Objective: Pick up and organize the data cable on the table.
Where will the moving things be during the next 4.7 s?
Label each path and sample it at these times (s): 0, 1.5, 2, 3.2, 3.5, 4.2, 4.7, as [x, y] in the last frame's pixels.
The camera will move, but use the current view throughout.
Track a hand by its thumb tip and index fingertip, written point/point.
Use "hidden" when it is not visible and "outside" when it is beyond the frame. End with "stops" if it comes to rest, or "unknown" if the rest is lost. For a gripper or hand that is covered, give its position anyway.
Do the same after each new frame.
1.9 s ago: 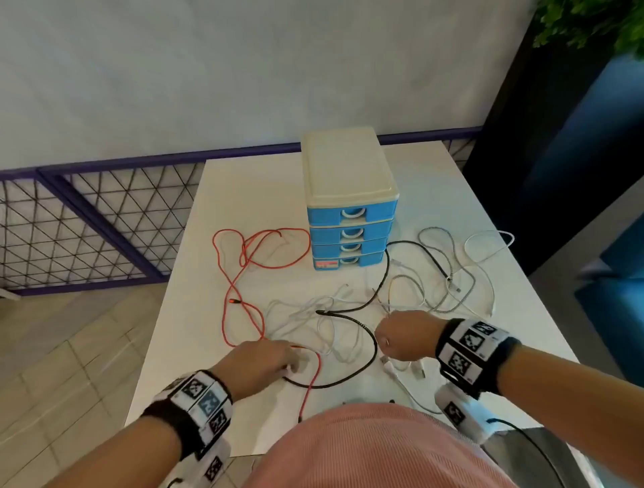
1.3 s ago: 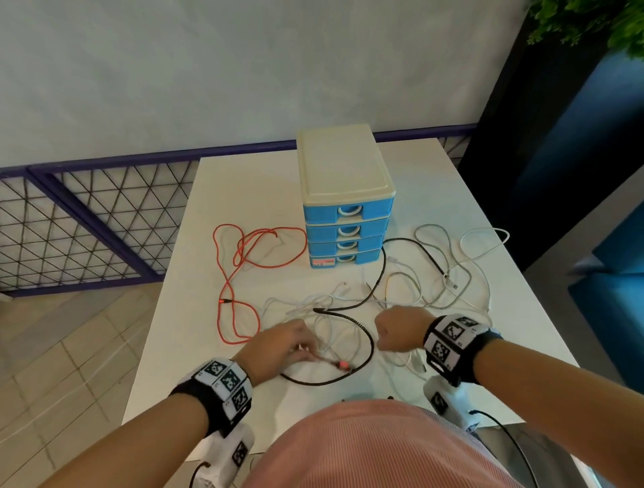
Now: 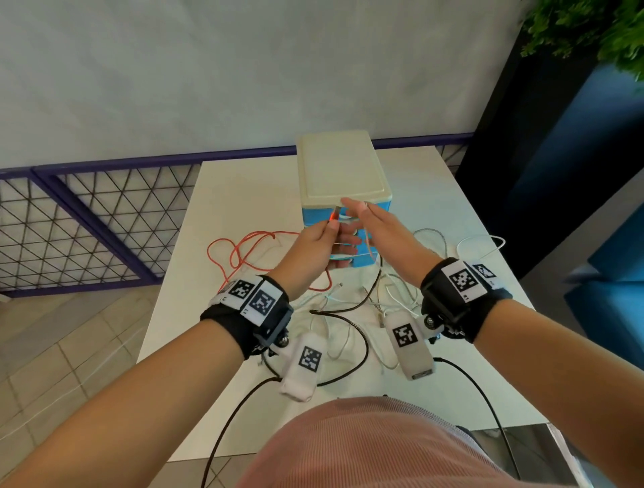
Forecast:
bundle of red, white and black data cables: [332, 282] [337, 229] [295, 257] [333, 245] [330, 246] [319, 238] [304, 231]
left hand: [335, 219]/[355, 231] [247, 94]/[265, 108] [196, 62]/[219, 75] [315, 151]/[336, 152] [292, 152]/[307, 159] [208, 103]/[230, 99] [136, 66]/[159, 66]
right hand: [359, 203]/[340, 199] [352, 259]/[361, 280] [405, 305]/[385, 289] [328, 156]/[325, 179] [301, 154]/[311, 190] [340, 275]/[363, 289] [381, 288]/[392, 291]

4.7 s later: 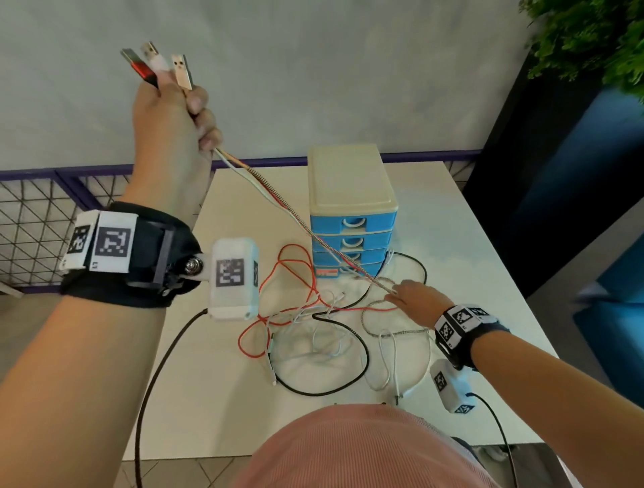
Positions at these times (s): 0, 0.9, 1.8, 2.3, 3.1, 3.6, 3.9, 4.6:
bundle of red, white and black data cables: [312, 236] [292, 252] [293, 252] [302, 244] [320, 251] [339, 264] [345, 267] [324, 240]
left hand: [166, 79]/[187, 79] [248, 120]/[262, 134] [255, 112]/[269, 126] [267, 105]/[281, 121] [329, 136]/[340, 153] [300, 103]/[316, 127] [297, 112]/[310, 133] [238, 78]/[260, 101]
right hand: [384, 297]/[396, 301] [395, 386]/[399, 374] [369, 318]/[364, 298] [386, 185]/[365, 192] [327, 161]/[314, 197] [316, 179]/[333, 207] [317, 205]/[332, 227] [353, 298]/[364, 309]

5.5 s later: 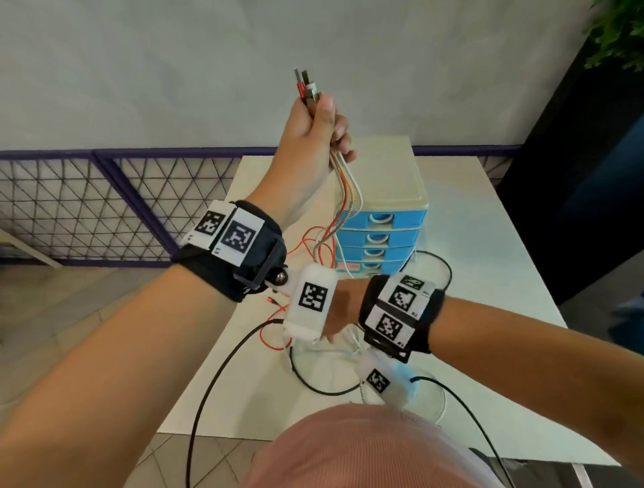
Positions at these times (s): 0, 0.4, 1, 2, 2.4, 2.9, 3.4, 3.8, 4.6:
bundle of red, white and black data cables: [334, 226] [316, 228] [332, 230] [360, 252] [359, 257] [354, 236] [342, 223] [339, 226] [345, 229]
left hand: [328, 102]/[336, 119] [306, 111]/[312, 127] [322, 111]/[330, 125] [372, 155]/[378, 177] [370, 150]/[379, 164] [310, 104]/[321, 122] [260, 24]/[280, 49] [311, 57]/[322, 81] [343, 73]/[348, 99]

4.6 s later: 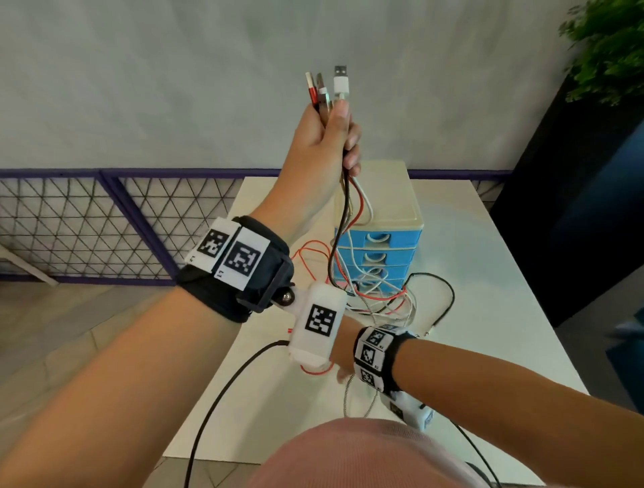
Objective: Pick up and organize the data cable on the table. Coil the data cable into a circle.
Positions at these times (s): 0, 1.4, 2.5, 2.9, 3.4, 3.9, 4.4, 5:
bundle of red, white and black data cables: [344, 247] [351, 251] [359, 266] [364, 266] [367, 264] [362, 277] [364, 254] [353, 217]
left hand: [344, 106]/[348, 128] [340, 129]/[355, 137] [360, 178]/[351, 154] [367, 170]/[361, 146] [379, 190]/[387, 201] [388, 229]/[389, 240] [337, 312]/[317, 317] [255, 198]/[263, 183]
right hand: [341, 379]/[330, 350] [397, 158]/[379, 168] [359, 191]/[350, 196] [351, 215]/[349, 211] [367, 159]/[360, 176] [385, 153]/[374, 169] [453, 132]/[438, 148] [416, 155]/[407, 175]

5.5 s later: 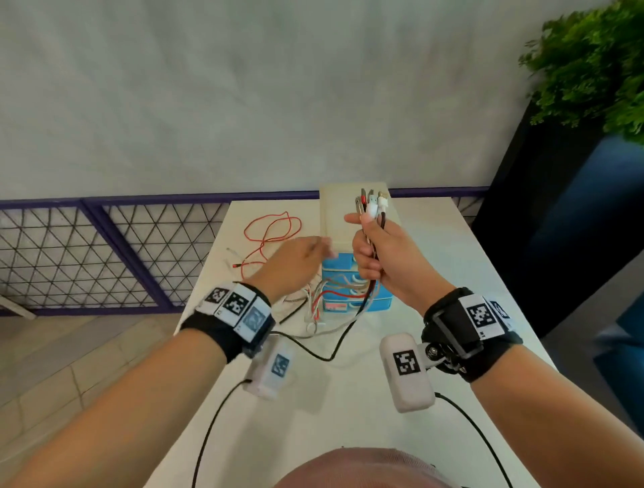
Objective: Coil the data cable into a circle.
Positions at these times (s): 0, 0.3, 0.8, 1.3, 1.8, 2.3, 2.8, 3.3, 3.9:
bundle of red, white and black data cables: [347, 297] [369, 274] [368, 267] [347, 299] [355, 300] [356, 292] [366, 256] [380, 262] [364, 288]
left hand: [327, 238]/[334, 255] [376, 262]/[376, 290] [373, 277]/[376, 287] [367, 217]/[357, 183] [375, 219]/[371, 214] [355, 215]/[368, 197] [382, 257]/[380, 269] [381, 262]/[365, 293] [339, 246]/[334, 267]
right hand: [364, 214]/[346, 222] [379, 203]/[368, 210] [390, 191]/[380, 194] [337, 242]/[337, 251] [336, 245]/[344, 258] [335, 243]/[342, 253] [367, 202]/[355, 202] [402, 190]/[391, 205] [366, 217]/[368, 238]

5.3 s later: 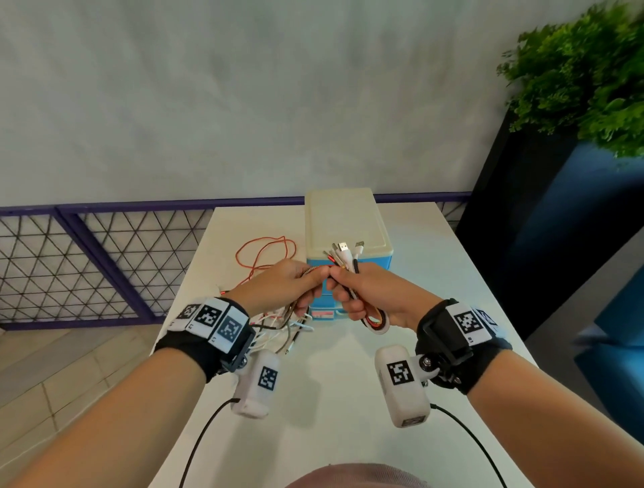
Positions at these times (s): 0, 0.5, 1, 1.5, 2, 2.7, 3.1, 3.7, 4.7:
bundle of red, white and black data cables: [342, 284] [329, 280] [328, 265] [347, 274] [348, 279] [355, 273] [358, 277] [364, 281] [357, 283]
left hand: [333, 268]/[318, 292] [314, 261]/[315, 294] [310, 271]/[310, 300] [348, 271]/[343, 298] [340, 282]/[338, 281] [354, 304]/[353, 321] [366, 288]/[363, 314] [347, 308]/[336, 329] [343, 268]/[331, 249]
right hand: [330, 267]/[328, 286] [330, 273]/[329, 292] [337, 253]/[336, 271] [352, 223]/[332, 255] [325, 250]/[327, 263] [357, 209]/[354, 230] [368, 196]/[363, 227] [384, 193]/[378, 216] [335, 247]/[309, 272]

